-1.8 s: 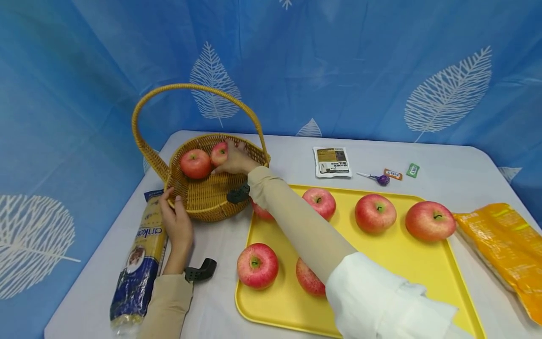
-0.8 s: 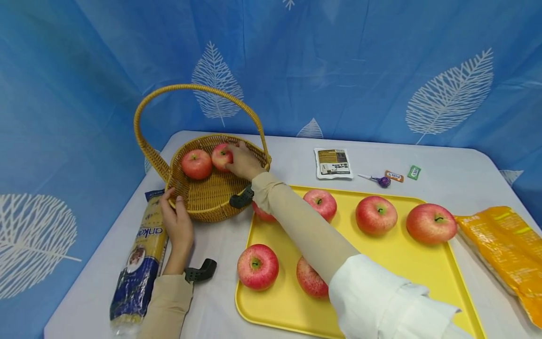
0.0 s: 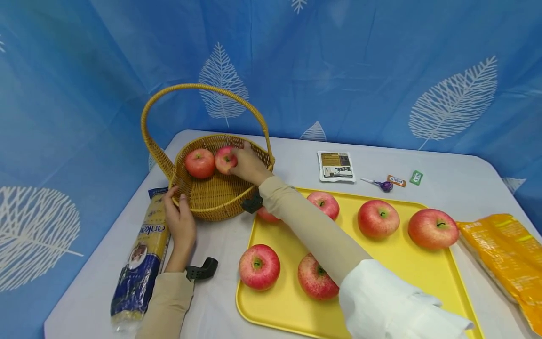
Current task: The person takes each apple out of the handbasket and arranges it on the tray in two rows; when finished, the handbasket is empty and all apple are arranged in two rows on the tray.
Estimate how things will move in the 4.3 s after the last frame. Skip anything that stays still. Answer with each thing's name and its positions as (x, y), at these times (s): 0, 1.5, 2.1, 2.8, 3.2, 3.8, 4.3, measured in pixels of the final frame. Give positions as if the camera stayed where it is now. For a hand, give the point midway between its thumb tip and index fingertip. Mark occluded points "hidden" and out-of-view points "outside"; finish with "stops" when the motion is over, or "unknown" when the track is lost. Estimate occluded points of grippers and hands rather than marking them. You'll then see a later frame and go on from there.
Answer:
right hand: (229, 165) (222, 149) (224, 152) (219, 157) (218, 155) (219, 157) (220, 161)

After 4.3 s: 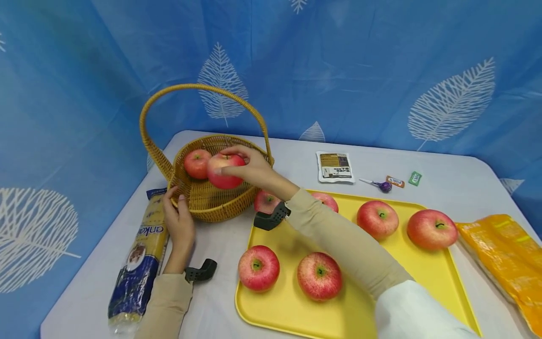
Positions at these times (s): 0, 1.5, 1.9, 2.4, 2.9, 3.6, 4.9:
red apple: (226, 170) (378, 250) (384, 277) (391, 278) (391, 285) stops
right hand: (219, 161) (382, 254) (387, 282) (392, 284) (389, 288) (390, 284) (414, 266)

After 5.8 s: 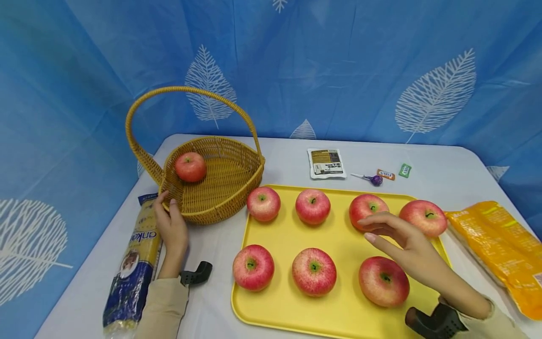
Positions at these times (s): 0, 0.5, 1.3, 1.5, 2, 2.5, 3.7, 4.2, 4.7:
right hand: (367, 231) (312, 207) (240, 175) (224, 175) (197, 175) (192, 167) (182, 155) (182, 162) (187, 168)

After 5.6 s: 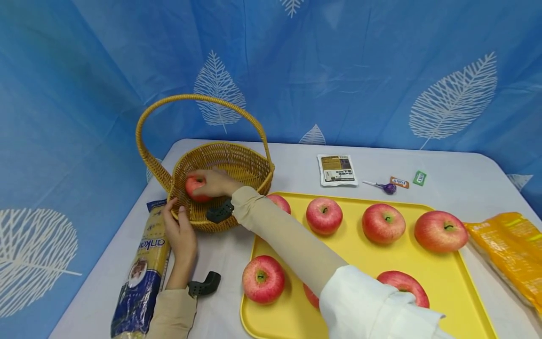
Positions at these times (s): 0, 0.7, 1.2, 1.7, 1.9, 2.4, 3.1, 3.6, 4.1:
red apple: (199, 186) (188, 188) (209, 186) (237, 188) (259, 195) (339, 221) (458, 279) (469, 301) (471, 307)
right hand: (189, 183) (177, 187) (198, 182) (227, 186) (248, 193) (330, 220) (456, 274) (462, 295) (470, 303)

